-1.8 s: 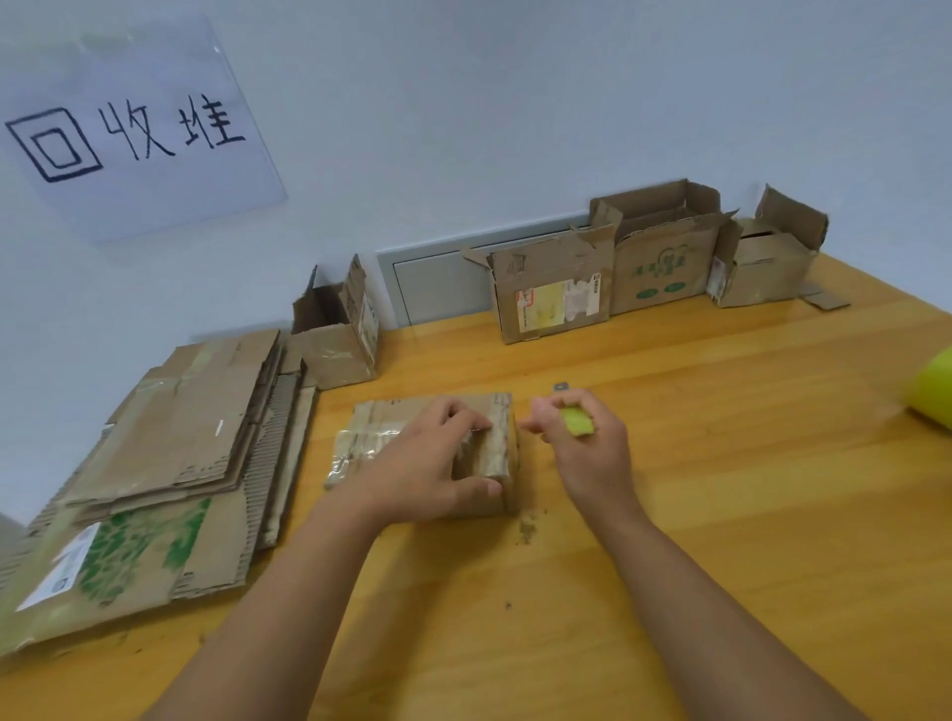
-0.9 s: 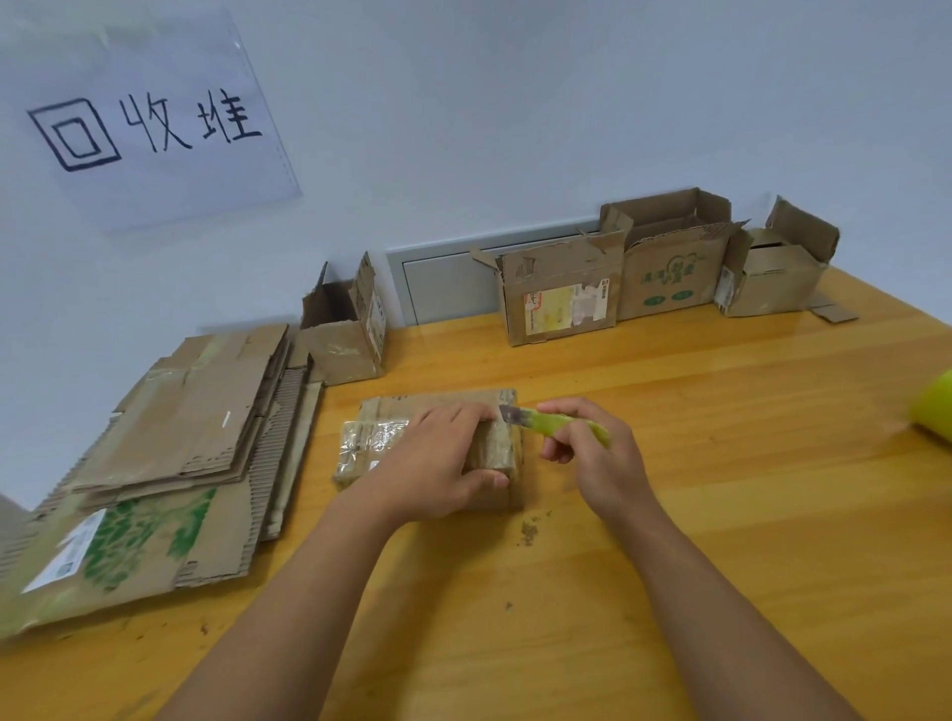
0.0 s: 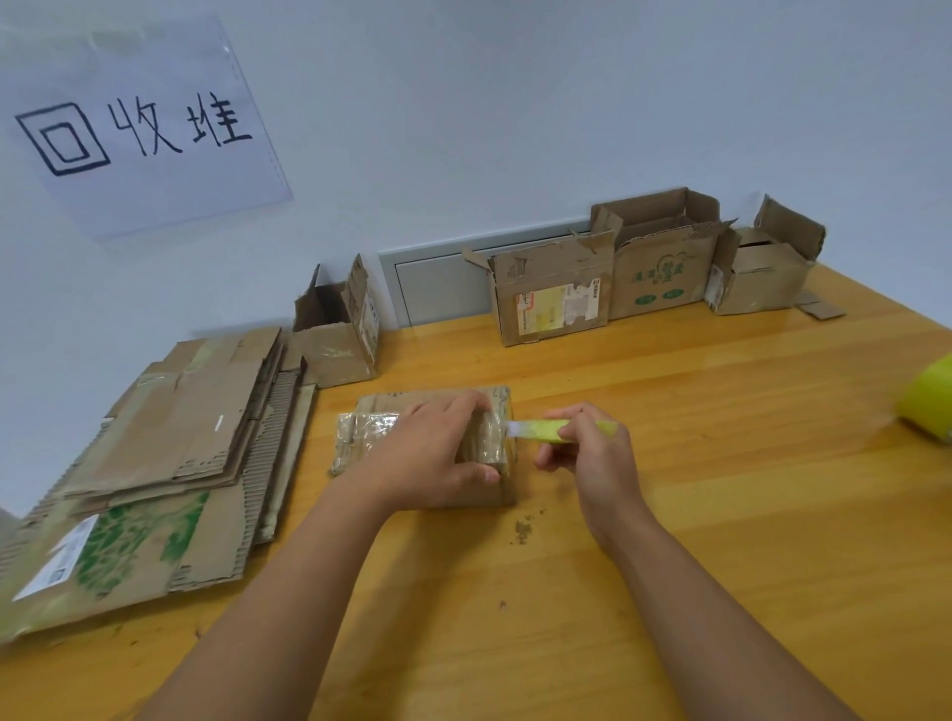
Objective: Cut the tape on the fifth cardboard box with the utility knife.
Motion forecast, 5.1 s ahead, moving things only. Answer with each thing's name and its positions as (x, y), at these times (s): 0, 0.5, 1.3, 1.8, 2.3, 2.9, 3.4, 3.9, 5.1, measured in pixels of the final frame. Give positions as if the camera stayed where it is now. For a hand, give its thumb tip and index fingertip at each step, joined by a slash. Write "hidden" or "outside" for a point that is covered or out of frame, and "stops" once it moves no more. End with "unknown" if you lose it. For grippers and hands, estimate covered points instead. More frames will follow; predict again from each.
yellow utility knife: (559, 430) (552, 402) (515, 433) (511, 427) (597, 382) (533, 402) (539, 384) (555, 362) (567, 377)
left hand: (501, 473)/(492, 403) (501, 466)/(489, 391) (472, 502)/(465, 467) (453, 406)/(454, 359) (482, 403)/(485, 369) (477, 408)/(486, 373) (478, 406)/(490, 378) (462, 410)/(468, 387) (476, 403)/(463, 376)
right hand: (562, 431)/(540, 426) (545, 401)/(540, 365) (481, 446)/(495, 390) (475, 458)/(500, 410) (589, 379)/(578, 410) (528, 394)/(527, 410) (535, 377)/(533, 395) (543, 364)/(536, 359) (524, 385)/(551, 365)

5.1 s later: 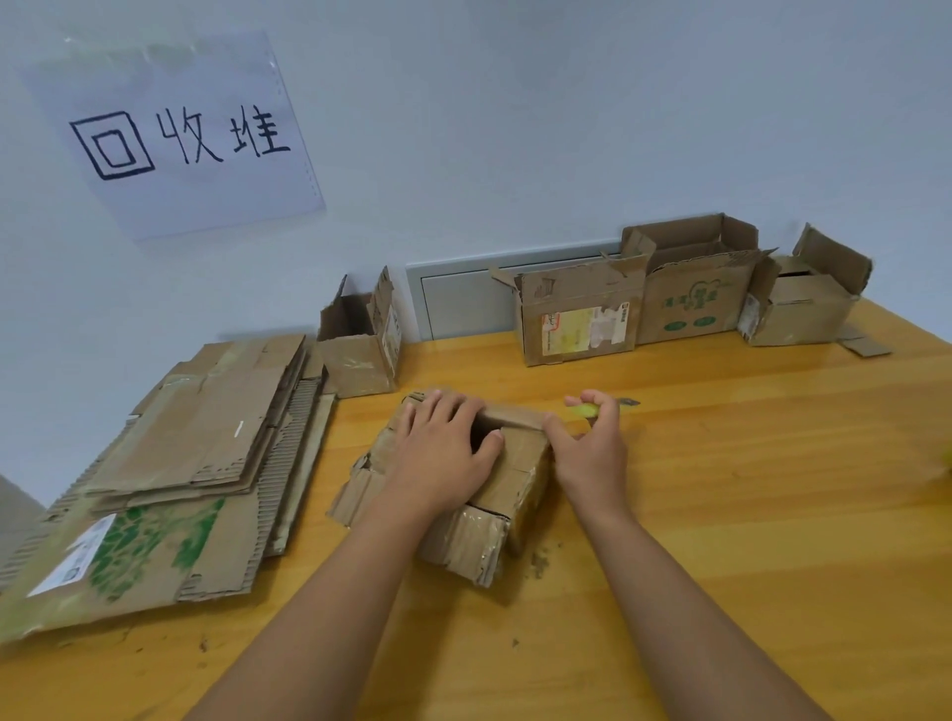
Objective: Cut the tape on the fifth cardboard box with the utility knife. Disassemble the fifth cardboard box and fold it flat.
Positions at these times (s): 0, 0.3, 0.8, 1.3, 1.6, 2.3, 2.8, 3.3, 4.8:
small taped cardboard box with white label: (449, 483) (446, 485) (450, 479) (452, 464) (433, 451) (442, 454) (440, 385) (449, 388) (467, 445)
yellow utility knife: (595, 407) (559, 418) (621, 424) (606, 483) (597, 521) stops
left hand: (497, 426)/(485, 396) (485, 419)/(481, 409) (466, 420)/(471, 391) (422, 441)/(375, 382) (378, 438)/(344, 392) (361, 462)/(355, 412) (355, 472)/(330, 382) (358, 478)/(346, 374) (404, 498)/(404, 451)
right hand: (548, 410)/(576, 391) (523, 425)/(537, 409) (598, 439)/(583, 418) (549, 461)/(579, 440) (427, 442)/(526, 367) (536, 418)/(519, 403) (571, 345)/(522, 349) (546, 417)/(553, 340) (546, 432)/(569, 405)

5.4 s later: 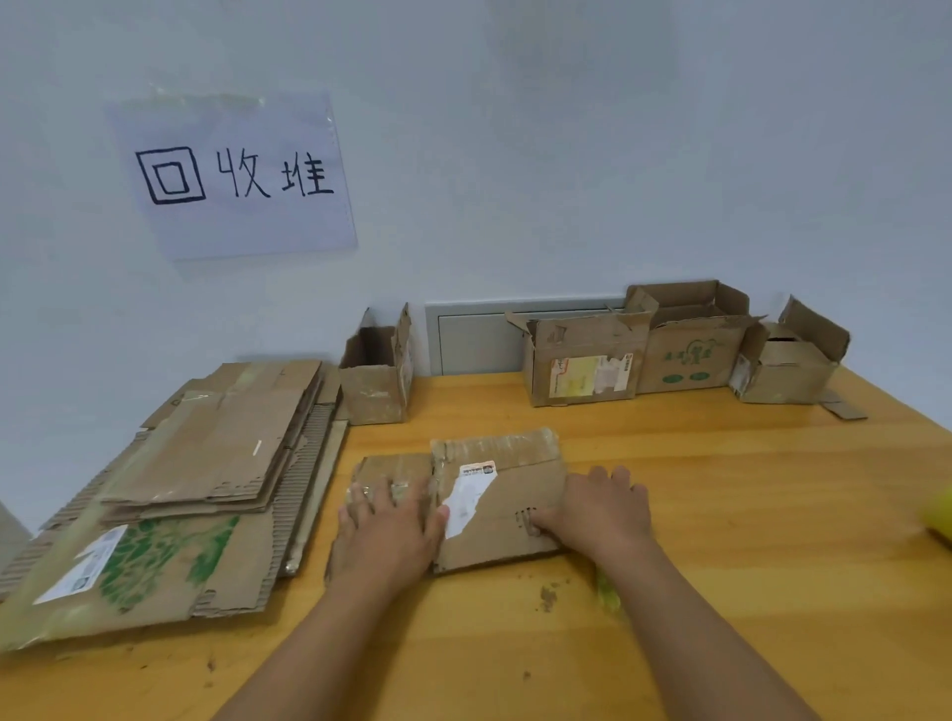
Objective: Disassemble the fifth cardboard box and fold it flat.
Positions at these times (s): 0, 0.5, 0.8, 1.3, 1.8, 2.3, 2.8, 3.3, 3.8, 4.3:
small taped cardboard box with white label: (469, 505) (460, 511) (458, 511) (457, 511) (458, 529) (453, 541) (456, 546) (456, 536) (450, 529) (439, 488)
left hand: (440, 500)/(420, 469) (442, 500)/(428, 464) (451, 500)/(431, 460) (453, 504)/(435, 464) (431, 495)/(429, 471) (445, 507)/(453, 469) (458, 535)/(445, 486) (435, 539)/(429, 499) (399, 553)/(379, 486) (353, 521)/(358, 468)
right hand: (532, 507)/(567, 499) (464, 498)/(482, 456) (463, 498)/(482, 458) (462, 502)/(483, 451) (467, 517)/(492, 490) (460, 545)/(482, 517) (468, 516)/(478, 471) (466, 541)/(478, 496) (478, 546)/(498, 527) (462, 512)/(498, 453)

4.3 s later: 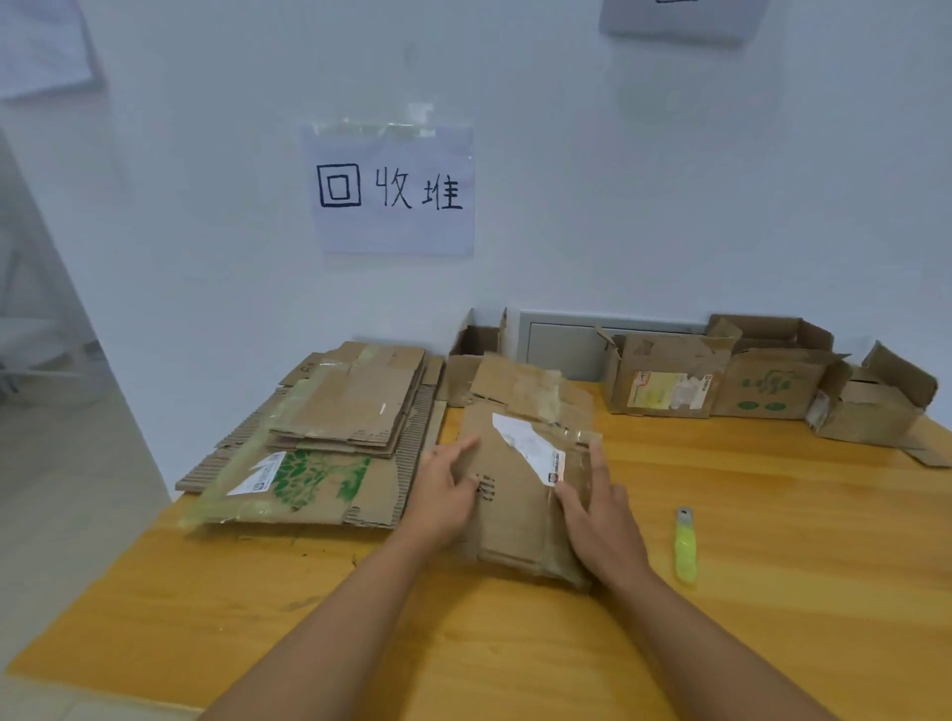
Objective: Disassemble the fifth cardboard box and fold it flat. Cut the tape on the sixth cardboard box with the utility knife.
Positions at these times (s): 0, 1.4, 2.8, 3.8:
small taped cardboard box with white label: (524, 468) (354, 413) (339, 399) (339, 399)
left hand: (470, 471)/(476, 431) (328, 400)/(334, 396) (471, 424)/(458, 408) (640, 425)/(634, 388)
right hand: (560, 478)/(593, 436) (357, 421)/(366, 400) (509, 430)/(515, 404) (676, 401)/(684, 395)

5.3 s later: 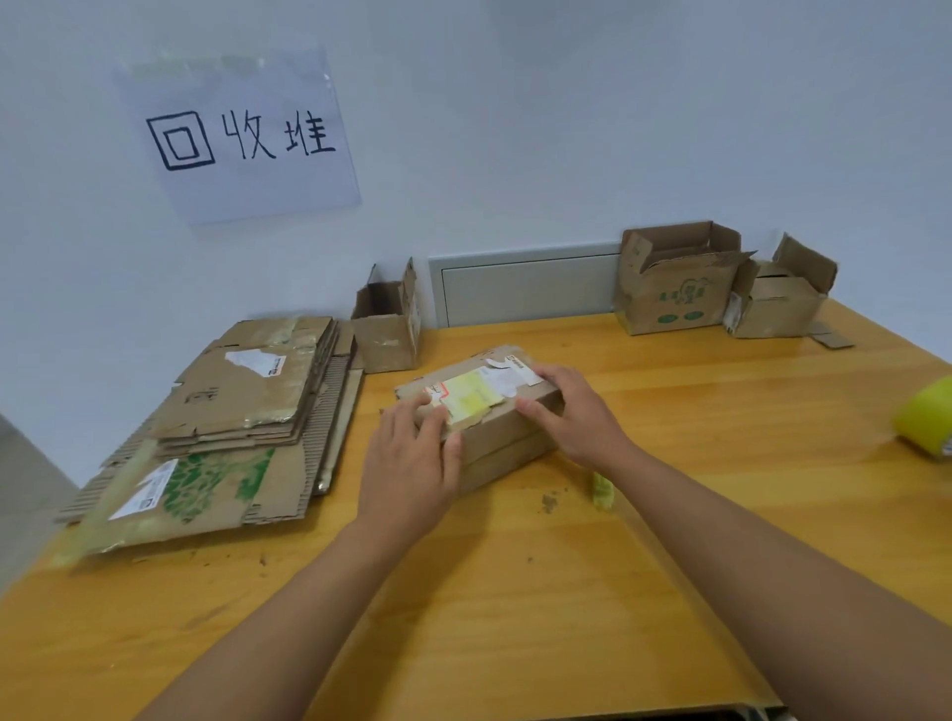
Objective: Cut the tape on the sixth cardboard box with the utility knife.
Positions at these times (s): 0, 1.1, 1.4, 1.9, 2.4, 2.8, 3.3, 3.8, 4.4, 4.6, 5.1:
yellow utility knife: (602, 489) (515, 331) (507, 352) (514, 346) (471, 335) (451, 337) (444, 342) (447, 361) (449, 379) (453, 390) (466, 417)
cardboard box with yellow label: (479, 416) (461, 367) (457, 391) (454, 389) (457, 393) (442, 391) (437, 390) (431, 384) (422, 375) stops
left hand: (455, 432)/(441, 417) (452, 359)/(405, 325) (436, 360)/(396, 312) (426, 339)/(413, 316) (422, 319)/(425, 309) (408, 319)/(408, 307) (409, 325)/(392, 307) (416, 341)/(360, 297) (420, 381)/(409, 339) (417, 378)/(404, 338) (414, 378)/(401, 339)
right hand: (518, 397)/(531, 364) (481, 373)/(497, 311) (477, 396)/(499, 326) (480, 337)/(494, 311) (459, 329)/(456, 303) (443, 338)/(441, 310) (437, 342)/(433, 315) (439, 364)/(437, 335) (440, 378)/(438, 352) (444, 388)/(441, 366) (457, 419)/(451, 395)

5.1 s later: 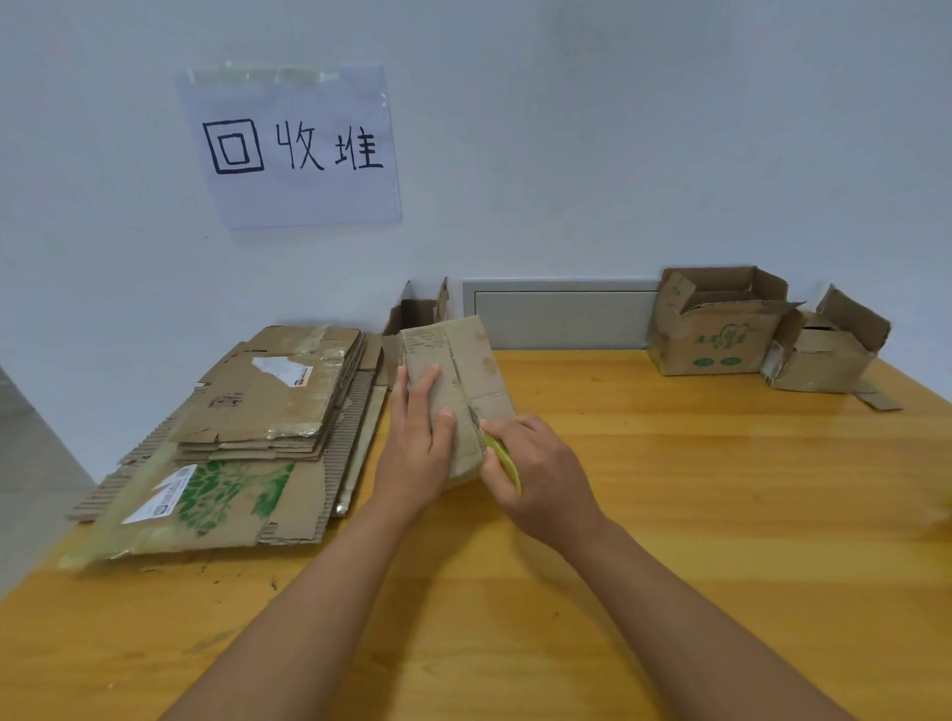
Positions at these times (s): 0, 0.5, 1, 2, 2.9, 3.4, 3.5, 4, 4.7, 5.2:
yellow utility knife: (500, 455) (511, 489) (544, 440) (537, 410) (550, 463) (553, 415) (580, 404) (597, 411) (610, 428) (640, 423)
cardboard box with yellow label: (454, 400) (459, 402) (457, 402) (470, 419) (444, 478) (453, 470) (489, 467) (500, 453) (506, 465) (501, 464)
left hand: (448, 407)/(437, 365) (445, 404)/(433, 363) (450, 404)/(430, 361) (459, 372)/(427, 337) (510, 426)/(533, 406) (519, 412)/(511, 388) (543, 406)/(537, 384) (553, 408)/(548, 390) (554, 431)/(566, 396) (560, 422)/(576, 402)
right hand: (490, 456)/(485, 430) (503, 489)/(497, 463) (533, 430)/(524, 385) (485, 443)/(522, 387) (521, 449)/(536, 443) (518, 430)/(537, 391) (542, 422)/(563, 381) (565, 405)/(582, 391) (573, 433)/(599, 404) (612, 417)/(612, 417)

